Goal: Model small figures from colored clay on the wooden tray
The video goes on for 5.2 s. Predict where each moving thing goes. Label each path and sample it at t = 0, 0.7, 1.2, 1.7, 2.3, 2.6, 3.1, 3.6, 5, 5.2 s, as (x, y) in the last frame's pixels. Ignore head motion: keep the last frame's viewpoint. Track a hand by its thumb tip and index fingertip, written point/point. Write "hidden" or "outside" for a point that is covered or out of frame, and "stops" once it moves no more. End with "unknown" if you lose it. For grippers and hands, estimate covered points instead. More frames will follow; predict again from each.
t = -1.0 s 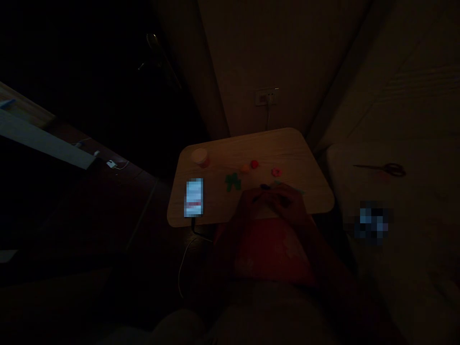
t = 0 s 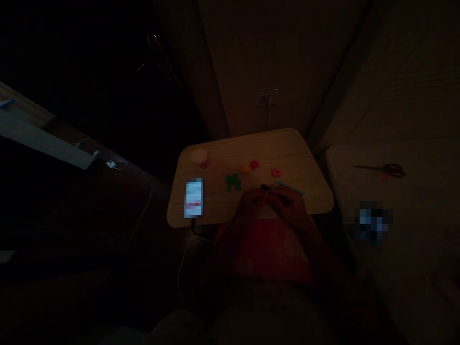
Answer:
left hand: (269, 194)/(272, 201) (268, 193)/(270, 203) (268, 192)/(270, 203) (269, 192)/(270, 203) (269, 193)/(270, 203) (268, 193)/(270, 203) (268, 193)/(270, 203) (269, 193)/(270, 203) (275, 199)/(275, 192) (273, 196)/(272, 195)
right hand: (269, 198)/(266, 194) (277, 194)/(272, 195) (277, 193)/(270, 190) (272, 194)/(272, 194) (278, 191)/(271, 188) (277, 190)/(272, 185) (273, 193)/(279, 197) (278, 190)/(271, 186) (272, 197)/(265, 200) (271, 196)/(266, 202)

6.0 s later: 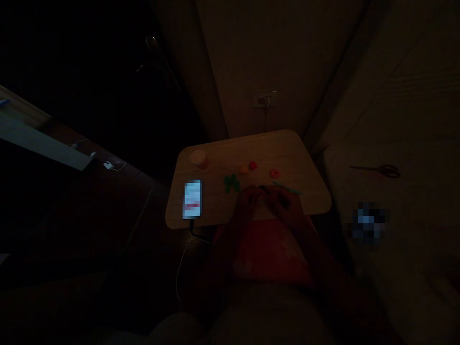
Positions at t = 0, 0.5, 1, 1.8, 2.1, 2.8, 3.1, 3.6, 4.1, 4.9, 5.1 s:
left hand: (262, 190)/(265, 198) (270, 201)/(273, 207) (267, 197)/(269, 203) (266, 193)/(268, 193) (270, 199)/(263, 200) (265, 192)/(266, 190) (268, 197)/(263, 197) (260, 189)/(264, 186) (266, 194)/(264, 193) (259, 187)/(263, 185) (259, 187)/(263, 184)
right hand: (270, 198)/(266, 191) (262, 203)/(267, 203) (271, 195)/(267, 193) (284, 187)/(279, 188) stops

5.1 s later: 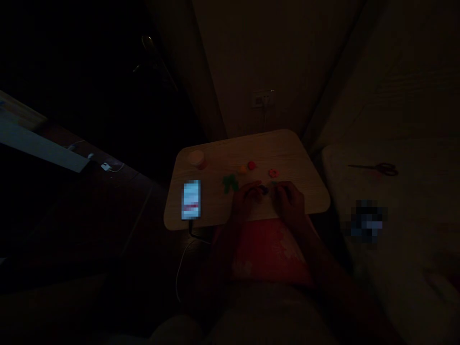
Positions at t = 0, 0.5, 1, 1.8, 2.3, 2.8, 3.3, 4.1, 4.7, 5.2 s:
left hand: (257, 187)/(261, 184) (260, 191)/(261, 187) (257, 187)/(259, 186) (261, 190)/(262, 191) (264, 193)/(260, 193) (262, 191)/(261, 187) stops
right hand: (280, 188)/(276, 189) (280, 188)/(276, 189) (280, 188)/(276, 189) (279, 188)/(276, 188) (279, 188)/(276, 188) (279, 188)/(276, 189) (279, 188)/(276, 188) (280, 188)/(276, 189) (282, 194)/(275, 194) (263, 193)/(264, 185)

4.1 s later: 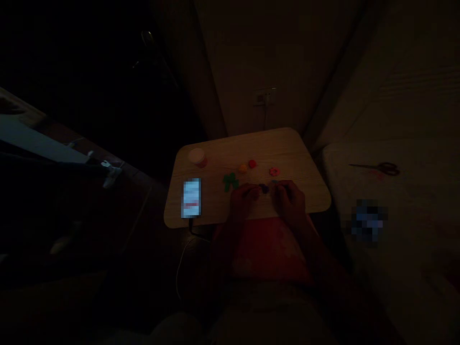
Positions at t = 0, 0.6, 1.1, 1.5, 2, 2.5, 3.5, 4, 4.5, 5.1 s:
left hand: (259, 188)/(260, 191) (262, 190)/(262, 190) (259, 188)/(256, 185) (260, 190)/(259, 187) (263, 191)/(260, 189) (265, 193)/(261, 190) stops
right hand: (280, 187)/(276, 187) (283, 193)/(275, 192) (264, 191)/(265, 183) (269, 190)/(269, 184) (274, 191)/(267, 189) (272, 195)/(269, 187) (268, 194)/(270, 187) (266, 197)/(264, 193) (265, 198)/(263, 198) (267, 198)/(265, 201)

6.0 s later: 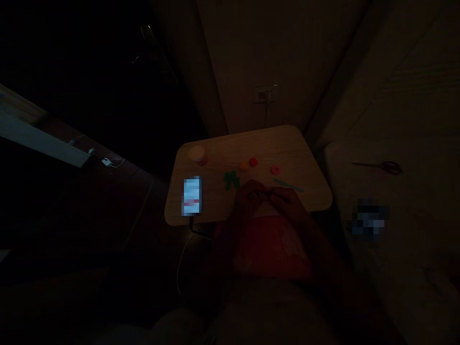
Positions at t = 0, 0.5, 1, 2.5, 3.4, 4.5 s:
left hand: (271, 197)/(268, 192) (269, 195)/(265, 186) (265, 192)/(258, 184) (269, 194)/(270, 186) (273, 198)/(271, 194) (263, 191)/(262, 179)
right hand: (269, 197)/(267, 202) (271, 192)/(269, 196) (278, 187)/(277, 186) (269, 192)/(267, 189) (271, 191)/(269, 196) (276, 188)/(280, 193)

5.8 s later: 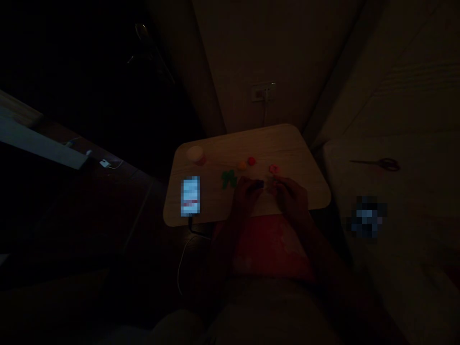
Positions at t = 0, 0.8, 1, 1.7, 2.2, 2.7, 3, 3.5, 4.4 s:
right hand: (278, 185)/(273, 180) (271, 190)/(273, 188) (273, 188)/(272, 184) (274, 187)/(280, 192) (277, 185)/(272, 181) (272, 188)/(277, 190) (278, 185)/(273, 185) (275, 186)/(274, 183) (279, 184)/(275, 179)

